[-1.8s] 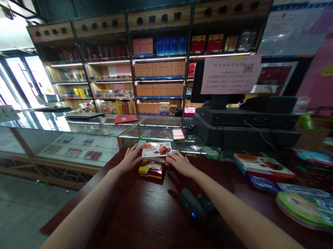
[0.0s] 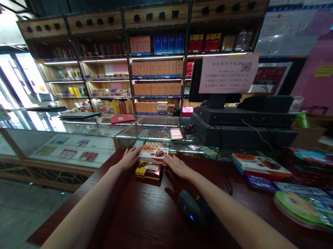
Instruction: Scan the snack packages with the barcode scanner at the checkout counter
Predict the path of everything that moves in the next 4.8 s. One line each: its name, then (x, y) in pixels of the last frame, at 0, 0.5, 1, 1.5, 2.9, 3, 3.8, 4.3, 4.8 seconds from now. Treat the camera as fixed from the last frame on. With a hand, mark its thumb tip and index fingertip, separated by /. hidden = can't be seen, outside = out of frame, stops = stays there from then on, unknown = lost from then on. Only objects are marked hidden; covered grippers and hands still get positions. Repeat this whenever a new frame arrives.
white and orange Dove chocolate box: (260, 164) (260, 164) (260, 164) (260, 164) (260, 164) (260, 164) (257, 162) (254, 165) (234, 162)
left hand: (138, 157)/(144, 147) (136, 156)/(143, 145) (158, 154)/(163, 150) (192, 160)/(198, 156) (248, 180)/(251, 165) (247, 179)/(250, 165) (245, 177)/(246, 168) (241, 177)/(244, 167) (217, 173)/(221, 162)
right hand: (163, 157)/(162, 154) (167, 158)/(166, 155) (185, 162)/(183, 156) (221, 163)/(216, 157) (277, 171)/(270, 164) (277, 171)/(269, 163) (277, 170)/(270, 166) (277, 168)/(268, 166) (257, 165)/(247, 161)

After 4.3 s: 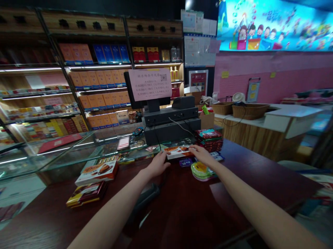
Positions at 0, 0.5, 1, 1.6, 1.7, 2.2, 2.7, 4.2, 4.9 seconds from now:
white and orange Dove chocolate box: (178, 151) (162, 155) (140, 161) (131, 165) (130, 166) (130, 167) (127, 168) (124, 167) (120, 168)
left hand: (169, 165)/(171, 156) (149, 169)/(152, 159) (126, 176)/(129, 165) (116, 175)/(121, 167) (116, 175)/(119, 168) (112, 175)/(118, 169) (121, 176)/(125, 168) (120, 176)/(122, 172) (113, 177)/(115, 174)
right hand: (190, 149)/(188, 148) (174, 151)/(172, 150) (153, 160)/(152, 159) (146, 163)/(145, 161) (145, 164)/(144, 161) (146, 166)/(146, 161) (142, 172)/(140, 163) (140, 172)/(133, 164) (143, 207)/(134, 186)

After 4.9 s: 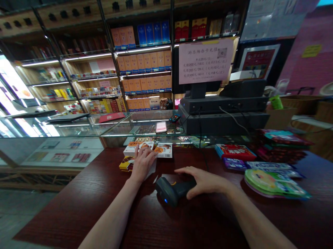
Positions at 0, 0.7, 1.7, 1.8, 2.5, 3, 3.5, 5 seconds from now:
white and orange Dove chocolate box: (162, 150) (163, 150) (162, 151) (162, 150) (162, 150) (163, 150) (171, 155) (175, 154)
black handheld barcode scanner: (173, 190) (174, 187) (194, 174) (194, 174) (178, 185) (177, 187) (180, 188) (180, 188)
right hand: (188, 196)/(175, 171) (187, 198)/(173, 181) (207, 186)/(194, 173) (207, 187)/(195, 173) (191, 198)/(180, 181) (189, 199)/(179, 179) (194, 161)/(191, 150) (191, 160)/(188, 149)

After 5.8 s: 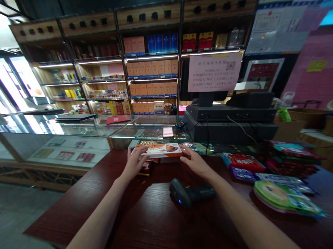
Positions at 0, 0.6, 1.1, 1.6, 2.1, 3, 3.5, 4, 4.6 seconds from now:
white and orange Dove chocolate box: (162, 149) (147, 149) stops
left hand: (148, 155)/(149, 149) (132, 153)/(133, 147) (131, 152)/(132, 146) (131, 152)/(132, 147) (131, 152)/(132, 147) (130, 153)/(131, 146) (131, 151)/(133, 146) (146, 150)/(149, 147) (176, 153)/(179, 152)
right hand: (180, 158)/(177, 145) (161, 160)/(157, 145) (159, 159)/(154, 145) (159, 161)/(152, 147) (158, 161)/(152, 147) (160, 161)/(153, 147) (164, 163)/(158, 148) (177, 166)/(171, 152) (202, 168)/(195, 155)

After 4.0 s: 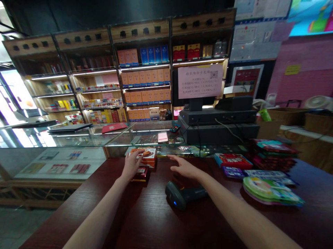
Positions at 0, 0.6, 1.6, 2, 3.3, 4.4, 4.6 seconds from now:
red snack package with blue ends: (233, 160) (233, 160) (233, 160) (232, 160) (221, 160) (197, 160) (193, 160)
left hand: (142, 156)/(144, 152) (170, 157)/(173, 156) (211, 163)/(215, 157) (222, 165)/(221, 155) (217, 167)/(210, 158) unknown
right hand: (172, 169)/(165, 156) (195, 170)/(188, 158) (238, 160)/(233, 152) (240, 157)/(238, 150) (227, 157)/(228, 154) unknown

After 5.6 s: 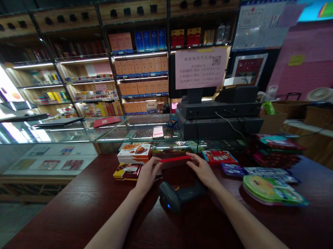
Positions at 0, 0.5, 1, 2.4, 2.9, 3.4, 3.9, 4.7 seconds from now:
black handheld barcode scanner: (178, 196) (178, 196) (178, 196) (178, 196) (177, 196) (180, 180) (181, 180) (177, 191)
red snack package with blue ends: (174, 160) (171, 159) (173, 160) (156, 152) (152, 152) stops
left hand: (160, 163)/(161, 163) (157, 160)/(156, 152) (161, 168)/(163, 152) (148, 162)/(144, 147) (145, 161)/(141, 146) stops
right hand: (188, 162)/(185, 154) (187, 160)/(184, 159) (189, 158)/(187, 158) (192, 210)/(176, 177) (185, 206)/(171, 178) (186, 190)/(177, 162) (185, 189)/(177, 161) (187, 202)/(173, 171)

